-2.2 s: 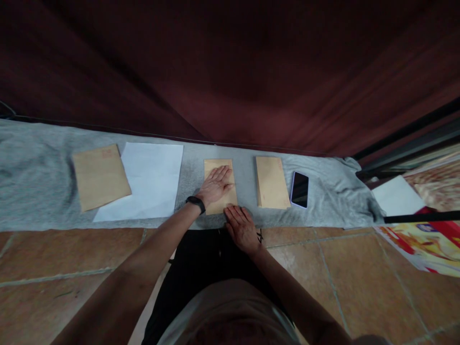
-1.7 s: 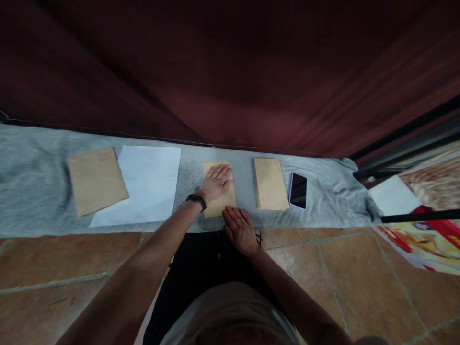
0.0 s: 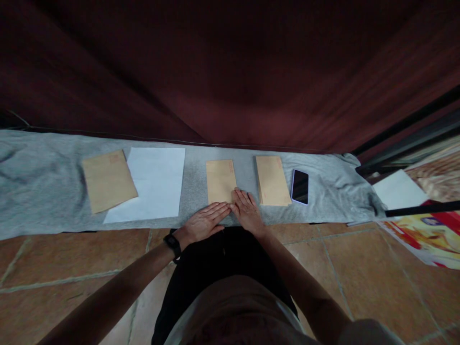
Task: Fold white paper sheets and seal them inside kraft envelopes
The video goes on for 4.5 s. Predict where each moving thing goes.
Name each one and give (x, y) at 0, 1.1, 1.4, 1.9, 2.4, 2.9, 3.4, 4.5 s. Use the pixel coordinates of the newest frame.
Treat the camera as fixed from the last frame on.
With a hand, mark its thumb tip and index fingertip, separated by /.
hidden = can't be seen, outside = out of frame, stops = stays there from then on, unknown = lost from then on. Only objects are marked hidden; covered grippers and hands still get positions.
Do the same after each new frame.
kraft envelope: (222, 185) (222, 185) (222, 184) (223, 184) (242, 175) (273, 179) stops
left hand: (224, 227)/(231, 211) (215, 222)/(217, 207) (215, 220)/(218, 207) (210, 208)/(206, 199) (244, 206)/(242, 203) (265, 200)/(263, 189) (260, 198)/(263, 191) (185, 205)/(171, 195)
right hand: (232, 206)/(232, 192) (239, 206)/(239, 203) (237, 202)/(238, 201) (236, 203)/(237, 203) (265, 198)/(262, 196) unknown

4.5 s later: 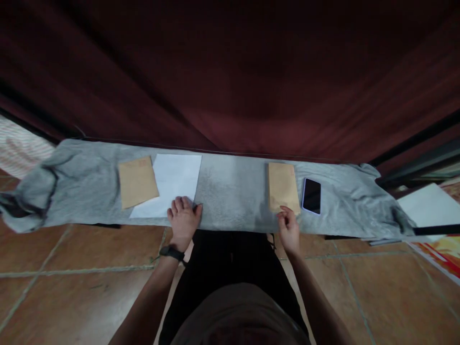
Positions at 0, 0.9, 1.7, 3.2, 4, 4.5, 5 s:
white paper sheet: (171, 185) (223, 190) (230, 190) (227, 188) (227, 188) (228, 189) (224, 199)
left hand: (199, 206)/(187, 196) (236, 216)/(240, 212) (215, 210)/(212, 201) (226, 180)/(226, 169) (216, 208)/(218, 192) (212, 220)/(221, 211) (206, 225)/(213, 220)
right hand: (281, 216)/(280, 209) (245, 198)/(241, 199) (249, 194)/(248, 186) (232, 177)/(232, 168) (244, 205)/(243, 192) (245, 227)/(242, 209) (251, 220)/(246, 219)

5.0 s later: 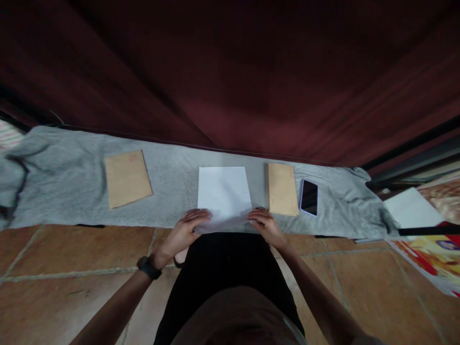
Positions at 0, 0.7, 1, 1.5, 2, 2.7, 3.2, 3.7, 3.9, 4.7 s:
white paper sheet: (224, 199) (223, 189) (223, 187) (223, 184) stops
left hand: (204, 226)/(212, 222) (202, 200)/(203, 201) (203, 194)/(203, 197) (203, 189)/(200, 193) (203, 181)/(199, 185) (203, 178)/(199, 181) (204, 179)/(199, 180) (232, 181)/(231, 171) (229, 182)/(226, 171) unknown
right hand: (251, 221)/(246, 220) (247, 197)/(247, 203) (247, 194)/(247, 199) (245, 189)/(247, 193) (244, 182)/(249, 186) (245, 179)/(251, 176) (223, 185)/(226, 175) (227, 187)/(227, 176) (227, 186)/(226, 175) (242, 181)/(247, 172)

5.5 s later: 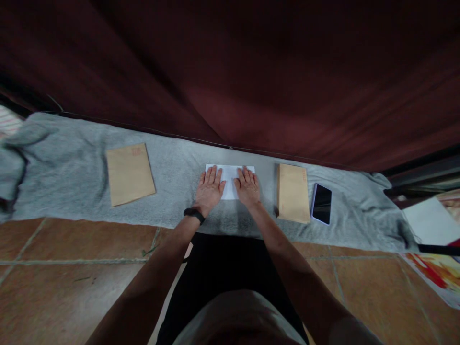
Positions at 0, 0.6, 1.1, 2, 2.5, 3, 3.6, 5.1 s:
white paper sheet: (230, 182) (230, 182) (230, 182) (244, 173) (228, 188) stops
left hand: (224, 183)/(220, 170) (241, 193)/(239, 180) (228, 193)/(223, 178) (251, 193)/(240, 173) (230, 196)/(234, 196) (220, 211)/(225, 220) (233, 195)/(229, 179) (222, 191)/(219, 178)
right hand: (237, 180)/(239, 170) (243, 183)/(246, 171) (253, 187)/(256, 177) (253, 177)/(248, 180) (243, 194)/(237, 189) (238, 193)/(234, 185) (226, 195)/(227, 181) (233, 192)/(235, 180)

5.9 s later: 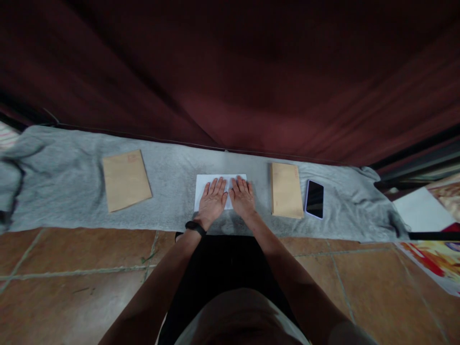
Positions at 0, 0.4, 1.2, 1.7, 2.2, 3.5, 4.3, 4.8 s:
left hand: (225, 194)/(225, 182) (223, 195)/(224, 182) (200, 195)/(195, 181) (227, 215)/(228, 200) (225, 224)/(228, 210) (225, 194)/(226, 182) (228, 211)/(228, 197) (214, 214)/(208, 197)
right hand: (230, 190)/(232, 179) (223, 190)/(225, 179) (242, 193)/(245, 182) (228, 202)/(226, 192) (222, 198)/(218, 189) (228, 222)/(223, 211) (224, 194)/(221, 185) (238, 194)/(242, 182)

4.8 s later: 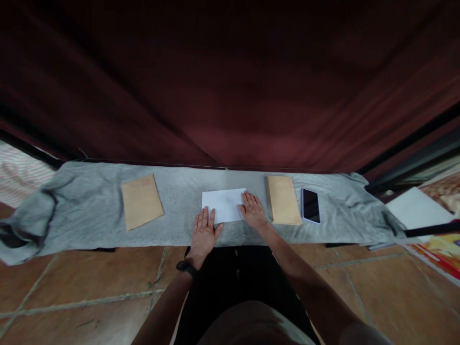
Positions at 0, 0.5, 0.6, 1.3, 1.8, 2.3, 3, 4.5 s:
left hand: (220, 226)/(214, 210) (209, 224)/(218, 217) (209, 225)/(217, 218) (216, 226)/(220, 216) (226, 209)/(229, 198) (222, 216)/(225, 204) (221, 210)/(221, 199) (228, 228)/(229, 214)
right hand: (240, 206)/(243, 195) (241, 207)/(244, 196) (242, 208)/(244, 198) (226, 222)/(224, 211) (230, 229)/(226, 218) (225, 212)/(224, 203) (235, 206)/(237, 196) (231, 218)/(230, 207)

